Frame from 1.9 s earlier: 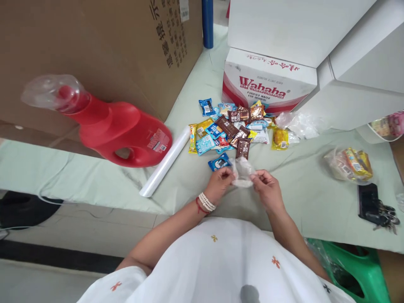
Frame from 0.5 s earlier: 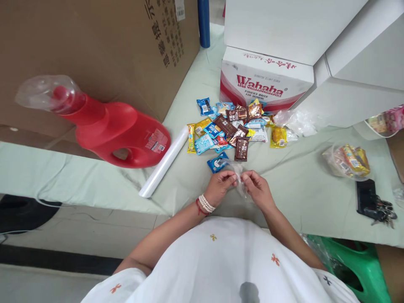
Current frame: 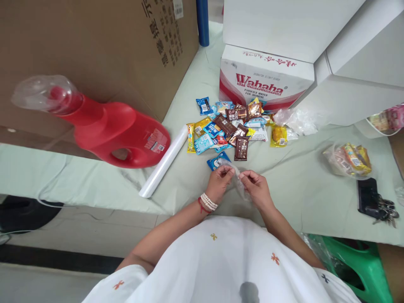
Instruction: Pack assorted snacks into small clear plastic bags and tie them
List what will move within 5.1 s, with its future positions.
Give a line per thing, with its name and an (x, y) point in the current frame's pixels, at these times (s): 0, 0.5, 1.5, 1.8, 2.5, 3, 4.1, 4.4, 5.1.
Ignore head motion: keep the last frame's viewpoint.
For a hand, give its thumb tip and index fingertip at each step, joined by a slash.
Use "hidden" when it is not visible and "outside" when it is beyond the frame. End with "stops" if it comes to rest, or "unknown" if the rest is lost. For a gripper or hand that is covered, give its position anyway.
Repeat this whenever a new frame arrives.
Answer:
clear plastic bag: (239, 179) (247, 182) (249, 183) (246, 188) (274, 194) (261, 190) stops
brown snack packet: (241, 148) (241, 148) (241, 148) (241, 148) (241, 148) (240, 144) (255, 184) (254, 183) (256, 177)
brown snack packet: (225, 125) (225, 125) (225, 125) (225, 125) (225, 125) (225, 125) (259, 173) (257, 180) (256, 176)
left hand: (237, 170)/(234, 173) (232, 167)/(226, 170) (222, 165)/(225, 171) (218, 166)/(222, 169) (245, 191)/(254, 180) (240, 205)/(242, 186) (236, 203)/(235, 179) (234, 193)/(234, 177) (231, 196)/(234, 175)
right hand: (240, 174)/(240, 179) (251, 174)/(252, 173) (278, 168)/(274, 166) (258, 179)/(258, 176) (277, 167)/(282, 168) (239, 152)/(247, 148) (266, 183)/(262, 174) (261, 187)/(251, 175) (253, 176)/(248, 161)

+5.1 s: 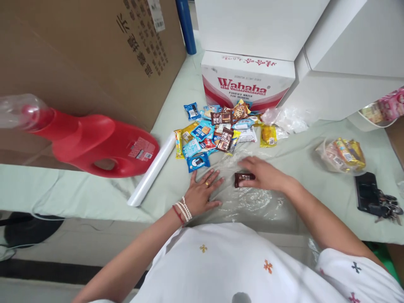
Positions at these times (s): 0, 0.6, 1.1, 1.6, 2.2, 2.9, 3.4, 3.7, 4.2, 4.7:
clear plastic bag: (252, 194) (252, 194) (252, 194) (243, 188) (245, 180) (250, 178) (256, 176) (246, 172) (289, 166) (331, 145)
brown snack packet: (244, 179) (246, 181) (246, 181) (246, 181) (246, 181) (248, 180) (253, 177) (245, 172) (288, 166) (333, 144)
brown snack packet: (244, 178) (246, 181) (246, 181) (246, 181) (246, 181) (248, 180) (253, 177) (245, 172) (287, 166) (332, 144)
clear tub of yellow snacks: (342, 156) (342, 156) (342, 156) (342, 156) (342, 156) (342, 156) (342, 156) (342, 156) (342, 156) (340, 144)
left hand: (221, 201)/(224, 178) (218, 193)/(221, 181) (209, 195)/(222, 187) (217, 200)/(219, 198) (221, 173)/(214, 159) (239, 179)/(242, 179) (245, 177)/(247, 167) (236, 174)/(239, 171) (231, 177)/(229, 167) (218, 186)/(215, 179)
right hand: (241, 178)/(236, 163) (232, 142)/(229, 140) (226, 143)/(218, 137) (269, 213)/(265, 210) (243, 161)/(239, 153) (251, 191)/(238, 188) (262, 175)/(260, 173) (241, 192)/(235, 175) (302, 168)/(295, 160) (328, 135)/(325, 130)

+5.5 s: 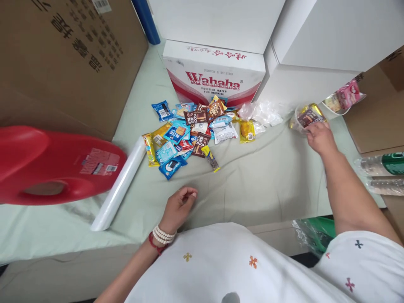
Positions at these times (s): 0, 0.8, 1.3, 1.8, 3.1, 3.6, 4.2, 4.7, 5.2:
clear plastic bag: hidden (278, 119) (226, 183) (212, 180) (204, 191) (210, 188) (215, 174) (217, 178) (221, 184)
left hand: (197, 193)/(197, 194) (193, 196)/(194, 198) (216, 184)/(213, 186) (205, 183)/(204, 187) (204, 190)/(204, 184) (197, 179)/(199, 181) (219, 183)/(215, 183) (190, 173)/(187, 181) (207, 178)/(211, 183)
right hand: (305, 134)/(303, 130) (277, 124)/(278, 127) (233, 185)/(237, 188) (232, 178)/(235, 181) (205, 200)/(209, 193) (225, 178)/(227, 181) (236, 177)/(237, 177) (240, 165)/(245, 169) (239, 170)/(242, 170)

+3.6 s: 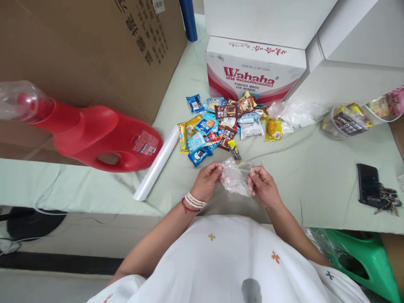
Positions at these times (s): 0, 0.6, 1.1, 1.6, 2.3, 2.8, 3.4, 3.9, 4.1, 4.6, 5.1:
clear plastic bag: (237, 178) (244, 165) (244, 170) (247, 176) (243, 173) (248, 179) (248, 175) (249, 180) (245, 183) (248, 183) (250, 186)
left hand: (226, 167)/(226, 170) (246, 174)/(240, 175) (219, 161)/(215, 168) (235, 168)/(236, 174) (212, 164)/(204, 172) (236, 168)/(226, 163) (211, 175)/(207, 172) (224, 197)/(226, 197) (224, 209)/(225, 204) (238, 178)/(241, 163) (230, 189)/(232, 174)
right hand: (252, 171)/(251, 175) (264, 171)/(264, 171) (269, 161)/(272, 165) (265, 165)/(267, 167) (272, 156)/(272, 158) (259, 178)/(270, 161) (267, 160)/(262, 148) (267, 153)/(264, 141) (265, 152)/(261, 142) (263, 198)/(257, 185) (229, 116)/(227, 104)

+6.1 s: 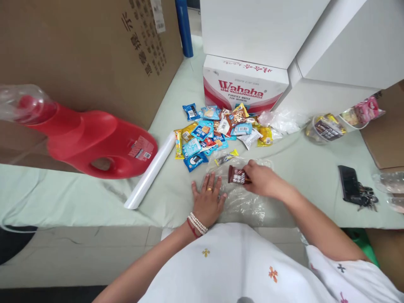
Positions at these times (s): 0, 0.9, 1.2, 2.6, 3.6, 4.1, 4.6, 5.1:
clear plastic bag: (246, 194) (239, 181) (239, 181) (236, 176) (348, 115) (342, 117) (334, 119) (334, 119)
clear plastic bag: hidden hidden hidden hidden hidden hidden (276, 122) (245, 173)
brown snack packet: (239, 176) (235, 182) (235, 182) (236, 176) (348, 115) (342, 117) (334, 119) (334, 119)
left hand: (224, 193)/(222, 177) (210, 167)/(208, 171) (216, 171)/(212, 156) (234, 178)/(228, 169) (211, 190)/(206, 189) (212, 192)/(208, 192) (205, 197)/(203, 197) (239, 176)/(234, 175)
right hand: (247, 182)/(247, 176) (261, 175)/(260, 178) (238, 165)/(237, 152) (246, 181)/(239, 178) (369, 105)/(362, 112) (319, 112)/(318, 112) (273, 127)/(275, 127) (255, 172)/(254, 172)

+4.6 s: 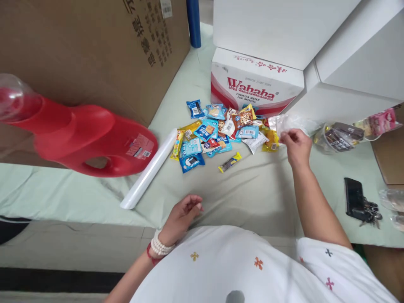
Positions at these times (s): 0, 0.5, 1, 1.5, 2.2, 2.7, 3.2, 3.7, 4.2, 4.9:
clear plastic bag: (285, 128) (249, 180) (238, 180) (238, 187) (237, 188) (233, 179) (230, 179) (240, 181) (246, 181) (245, 191)
left hand: (205, 204)/(203, 203) (242, 184)/(236, 181) (230, 176)/(225, 181) (228, 168)/(222, 172) (223, 184)/(221, 190) (227, 184)/(229, 191) (230, 188)/(229, 198) (209, 166)/(211, 174) (230, 184)/(236, 181) (222, 203)/(221, 183)
right hand: (282, 134)/(283, 133) (259, 181)/(258, 180) (254, 173)/(251, 172) (234, 191)/(231, 187) (249, 176)/(250, 177) (229, 190)/(230, 190) (227, 180)/(226, 183) (259, 168)/(260, 171) (254, 156)/(256, 158) (269, 187)/(266, 179)

